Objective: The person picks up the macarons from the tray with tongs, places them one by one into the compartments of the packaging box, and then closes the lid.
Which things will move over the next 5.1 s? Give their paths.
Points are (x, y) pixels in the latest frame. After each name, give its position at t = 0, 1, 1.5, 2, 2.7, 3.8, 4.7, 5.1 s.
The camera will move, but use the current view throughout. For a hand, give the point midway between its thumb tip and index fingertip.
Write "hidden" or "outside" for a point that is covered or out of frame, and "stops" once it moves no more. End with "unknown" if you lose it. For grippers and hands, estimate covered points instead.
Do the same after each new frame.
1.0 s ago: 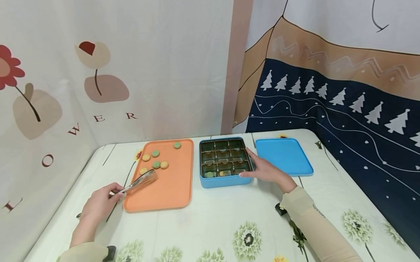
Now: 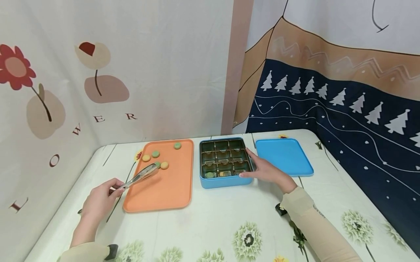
metal tongs: (139, 177) (153, 170) (165, 167) (175, 163) (194, 160) (208, 160) (209, 158) (202, 158)
yellow macaron: (153, 167) (167, 162) (178, 158) (189, 157) (208, 153) hidden (224, 162) (224, 162)
left hand: (117, 190) (133, 182) (145, 176) (156, 172) (176, 167) (193, 166) (193, 165) (187, 164)

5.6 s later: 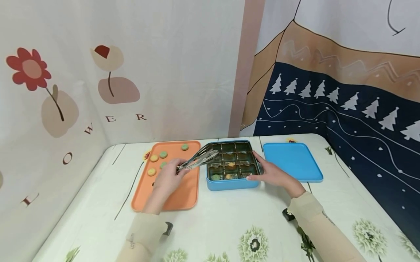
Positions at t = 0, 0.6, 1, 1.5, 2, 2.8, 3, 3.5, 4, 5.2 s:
metal tongs: (198, 159) (185, 159) (176, 162) (167, 163) (159, 164) (147, 170) (143, 172) (139, 177) (142, 179) (147, 173)
yellow macaron: (152, 172) (152, 172) (152, 172) (152, 172) (152, 172) (152, 172) (152, 172) (152, 172) (153, 171) (160, 164)
left hand: (182, 165) (169, 166) (161, 168) (152, 171) (144, 173) (132, 179) (129, 182) (125, 186) (125, 189) (129, 183)

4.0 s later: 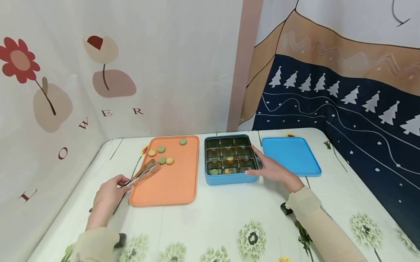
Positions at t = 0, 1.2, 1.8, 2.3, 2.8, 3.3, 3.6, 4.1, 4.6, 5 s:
metal tongs: (140, 175) (144, 169) (152, 163) (161, 160) (170, 158) (181, 156) (185, 156) (191, 157) (194, 157) (195, 156)
yellow macaron: (150, 167) (157, 160) (165, 153) (174, 152) (184, 149) (195, 148) (199, 149) (203, 150) (207, 151) (208, 151)
left hand: (123, 185) (127, 179) (135, 173) (144, 170) (154, 167) (164, 164) (168, 163) (174, 164) (177, 164) (179, 165)

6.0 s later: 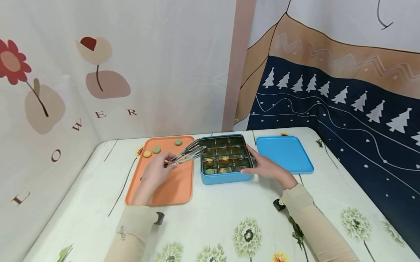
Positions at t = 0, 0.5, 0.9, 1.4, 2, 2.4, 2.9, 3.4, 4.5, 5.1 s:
metal tongs: (185, 154) (177, 153) (169, 155) (160, 159) (153, 163) (152, 165) (154, 167) (155, 167) (157, 162) (172, 153)
yellow macaron: (166, 162) (166, 162) (166, 162) (166, 162) (166, 162) (166, 162) (166, 162) (166, 161) (169, 153) (183, 145)
left hand: (170, 162) (161, 160) (154, 163) (145, 168) (139, 172) (137, 175) (140, 177) (139, 178) (142, 173) (156, 162)

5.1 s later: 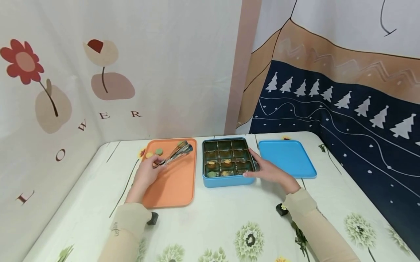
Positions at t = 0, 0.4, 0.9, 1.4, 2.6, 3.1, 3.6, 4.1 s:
metal tongs: (174, 155) (183, 150) (194, 147) (197, 148) (187, 148) (174, 151) (162, 156) (153, 161)
yellow macaron: (186, 147) (196, 143) (206, 141) (209, 141) (211, 152) stops
left hand: (159, 163) (169, 159) (179, 155) (182, 154) (174, 155) (160, 158) (148, 164) (140, 169)

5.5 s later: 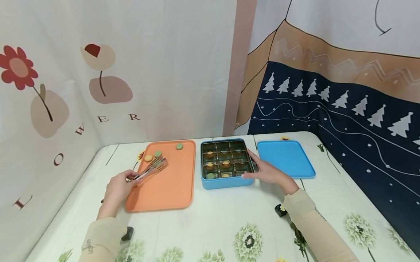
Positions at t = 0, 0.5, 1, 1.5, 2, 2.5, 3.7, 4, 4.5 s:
metal tongs: (147, 170) (148, 167) (155, 161) (165, 155) (176, 151) (187, 148) (207, 149) stops
green macaron: (159, 163) (162, 159) (169, 153) (178, 148) (188, 144) (200, 141) (218, 142) (220, 142) (225, 153)
left hand: (132, 180) (134, 176) (140, 171) (149, 165) (160, 159) (172, 156) (193, 156) stops

